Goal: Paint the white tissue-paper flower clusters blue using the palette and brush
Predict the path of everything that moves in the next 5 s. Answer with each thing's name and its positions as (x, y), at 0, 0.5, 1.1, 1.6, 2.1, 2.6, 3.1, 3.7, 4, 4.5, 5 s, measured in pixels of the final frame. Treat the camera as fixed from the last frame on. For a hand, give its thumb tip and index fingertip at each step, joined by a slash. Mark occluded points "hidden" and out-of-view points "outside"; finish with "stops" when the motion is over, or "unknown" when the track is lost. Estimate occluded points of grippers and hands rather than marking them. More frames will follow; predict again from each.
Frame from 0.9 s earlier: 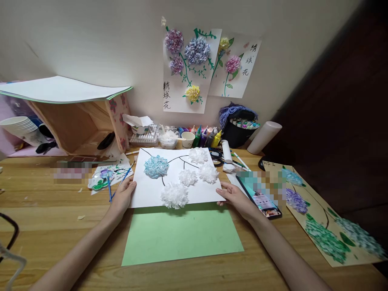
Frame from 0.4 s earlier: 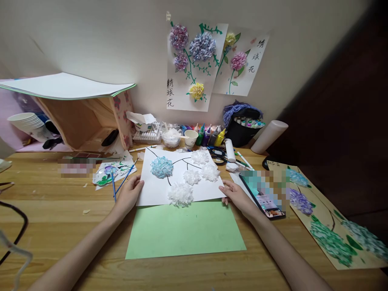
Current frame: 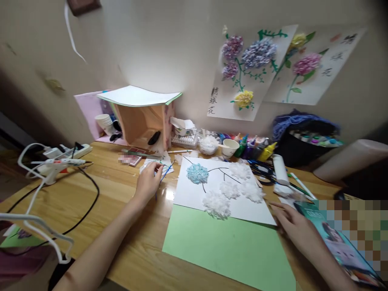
thin blue paintbrush: (155, 181) (155, 181) (152, 183) (167, 166) (168, 168) (174, 165) (174, 165) (170, 157) (164, 153) stops
left hand: (162, 167)/(163, 167) (153, 181)/(147, 162) (152, 178)/(147, 161) stops
right hand: (270, 206)/(267, 204) (196, 183)/(195, 185) (153, 192)/(160, 193) (170, 171)/(170, 175) (173, 170)/(176, 175) (182, 166)/(187, 171) (183, 164)/(187, 173) (175, 154)/(176, 159) (166, 148)/(170, 153) (168, 142)/(174, 144) (165, 144)/(167, 149)

